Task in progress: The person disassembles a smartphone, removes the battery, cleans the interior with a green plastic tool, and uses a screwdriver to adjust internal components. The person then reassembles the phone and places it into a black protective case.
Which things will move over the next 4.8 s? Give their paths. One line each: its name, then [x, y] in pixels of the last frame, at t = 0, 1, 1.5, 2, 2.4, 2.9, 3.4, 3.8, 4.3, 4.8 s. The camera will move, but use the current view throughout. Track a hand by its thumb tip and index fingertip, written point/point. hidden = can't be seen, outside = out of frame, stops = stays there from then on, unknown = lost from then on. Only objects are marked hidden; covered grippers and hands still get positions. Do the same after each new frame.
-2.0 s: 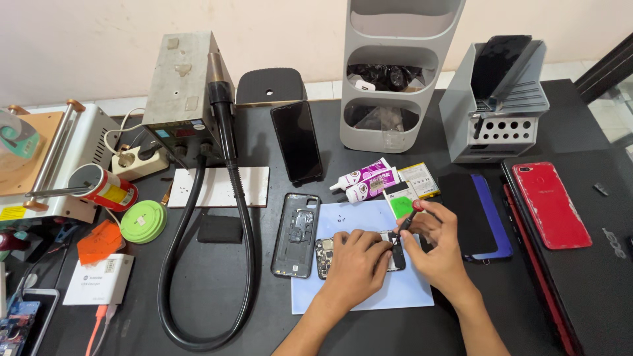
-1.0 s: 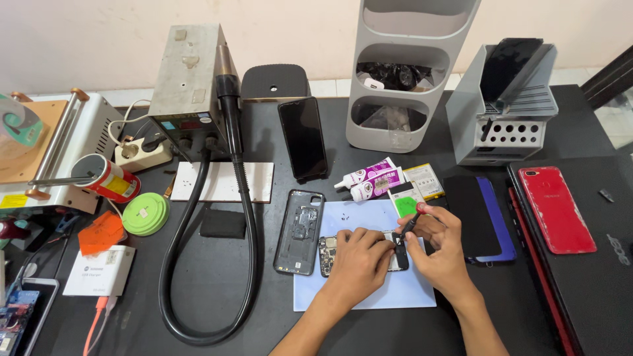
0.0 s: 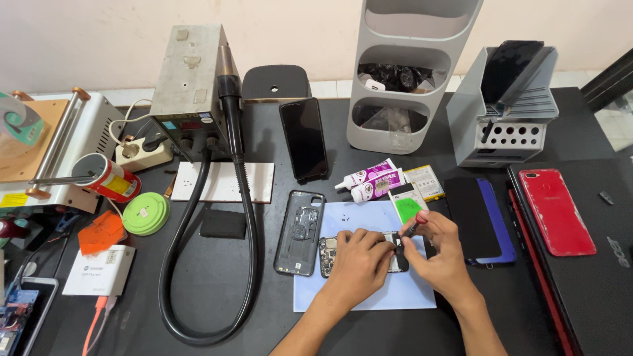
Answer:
black precision screwdriver with red cap: [408, 226] [414, 224] [409, 227] [413, 226] [410, 230] [411, 229] [416, 226] [418, 225] stops
left hand: [390, 255]/[391, 249] [389, 255]/[391, 247] [389, 256]/[390, 251] [389, 256]/[390, 250] [388, 255]/[390, 251] [389, 256]/[390, 250] [390, 254]/[391, 246] [389, 252]/[387, 249] [391, 256]/[391, 248] [363, 234]/[364, 225]
right hand: [403, 242]/[421, 213] [404, 238]/[430, 201] [405, 241]/[422, 204] [404, 238]/[428, 206] [400, 243]/[423, 213] [403, 241]/[424, 210] [409, 237]/[434, 206] [410, 237]/[437, 203] [410, 237]/[434, 203] [414, 234]/[440, 200]

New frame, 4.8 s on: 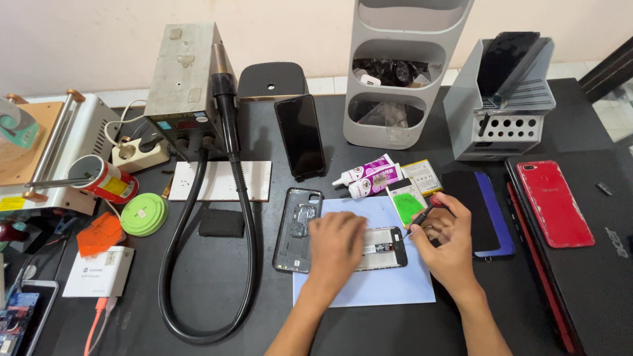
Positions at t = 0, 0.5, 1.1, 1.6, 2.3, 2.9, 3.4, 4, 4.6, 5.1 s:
left hand: [362, 230]/[363, 221] [341, 219]/[341, 213] [341, 219]/[343, 213] [340, 220]/[341, 212] [395, 258]/[391, 246] [395, 261]/[393, 245] [395, 259]/[393, 245] stops
right hand: [413, 228]/[438, 195] [405, 233]/[427, 206] [404, 234]/[429, 207] [405, 237]/[424, 211] [405, 237]/[426, 207] [407, 234]/[428, 203] stops

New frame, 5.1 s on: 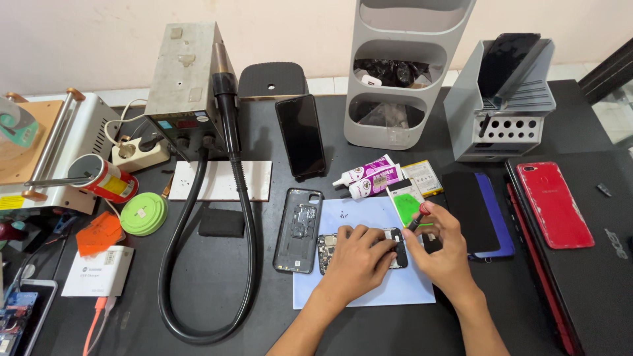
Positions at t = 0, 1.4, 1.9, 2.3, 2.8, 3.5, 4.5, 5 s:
left hand: [393, 256]/[392, 247] [393, 248]/[393, 239] [397, 243]/[398, 239] [403, 247]/[401, 241] [401, 244]/[400, 240] [401, 245]/[399, 239] [344, 218]/[342, 216] [344, 217]/[343, 215]

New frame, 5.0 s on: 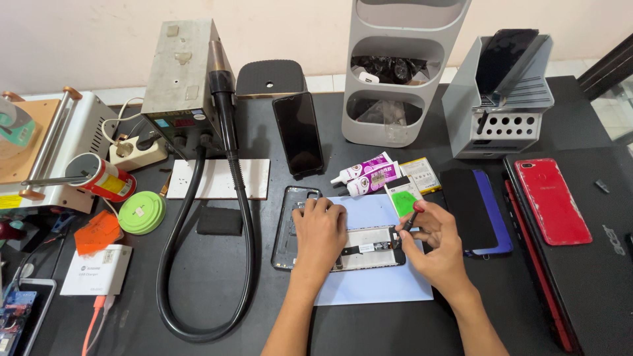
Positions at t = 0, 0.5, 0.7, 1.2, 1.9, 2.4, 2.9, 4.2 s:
black precision screwdriver with red cap: [408, 223] [405, 240] [403, 241] [410, 236] [404, 238] [404, 237] [407, 235] [410, 233]
left hand: [343, 215]/[342, 213] [385, 237]/[388, 229] [377, 235]/[387, 227] [376, 232]/[383, 226] [376, 233]/[383, 226] [376, 233]/[383, 226] [376, 233]/[382, 226] [388, 252]/[390, 247]
right hand: [402, 236]/[420, 202] [395, 249]/[416, 232] [395, 248]/[412, 233] [402, 246]/[427, 223] [396, 249]/[418, 226] [396, 250]/[415, 222] [400, 247]/[421, 220] [401, 246]/[426, 220]

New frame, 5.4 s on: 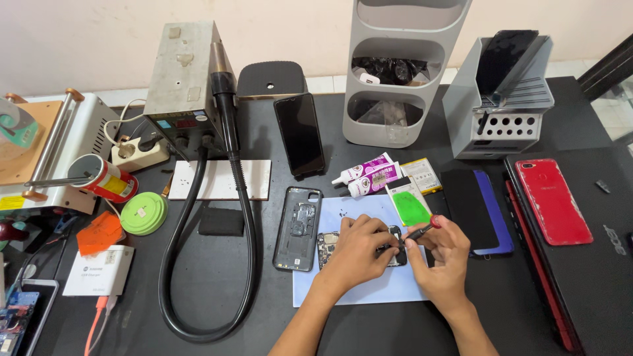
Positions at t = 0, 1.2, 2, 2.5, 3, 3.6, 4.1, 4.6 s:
right hand: [407, 244]/[439, 217] [406, 245]/[431, 215] [406, 244]/[431, 219] [415, 241]/[445, 215] [411, 241]/[439, 215] [403, 246]/[426, 222] [404, 248]/[427, 220] [412, 241]/[444, 214]

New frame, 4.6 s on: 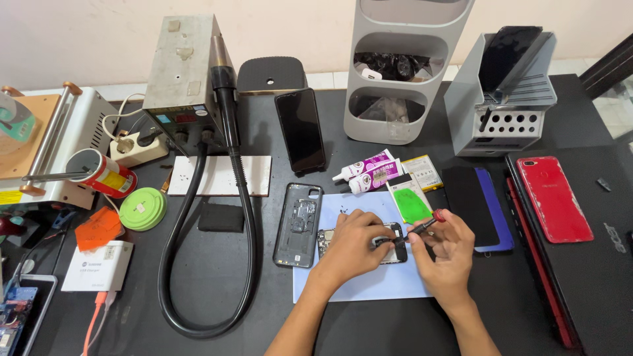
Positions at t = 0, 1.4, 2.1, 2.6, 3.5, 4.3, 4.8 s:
black precision screwdriver with red cap: [421, 227] [430, 224] [436, 225] [434, 226] [416, 240] [425, 240] [435, 229]
small black phone speaker cover: [400, 243] [400, 243] [400, 243] [400, 243] [397, 239] [395, 236] [346, 209]
left hand: [391, 249]/[392, 240] [391, 248]/[392, 245] [337, 210]/[337, 206] [340, 209]/[340, 206] [382, 236]/[391, 225] [395, 232]/[394, 228] [338, 197]/[335, 191]
right hand: [412, 238]/[444, 211] [420, 232]/[452, 206] [425, 234]/[457, 207] [429, 240]/[437, 206] [393, 248]/[406, 217] [399, 242]/[411, 218] [427, 231]/[424, 211]

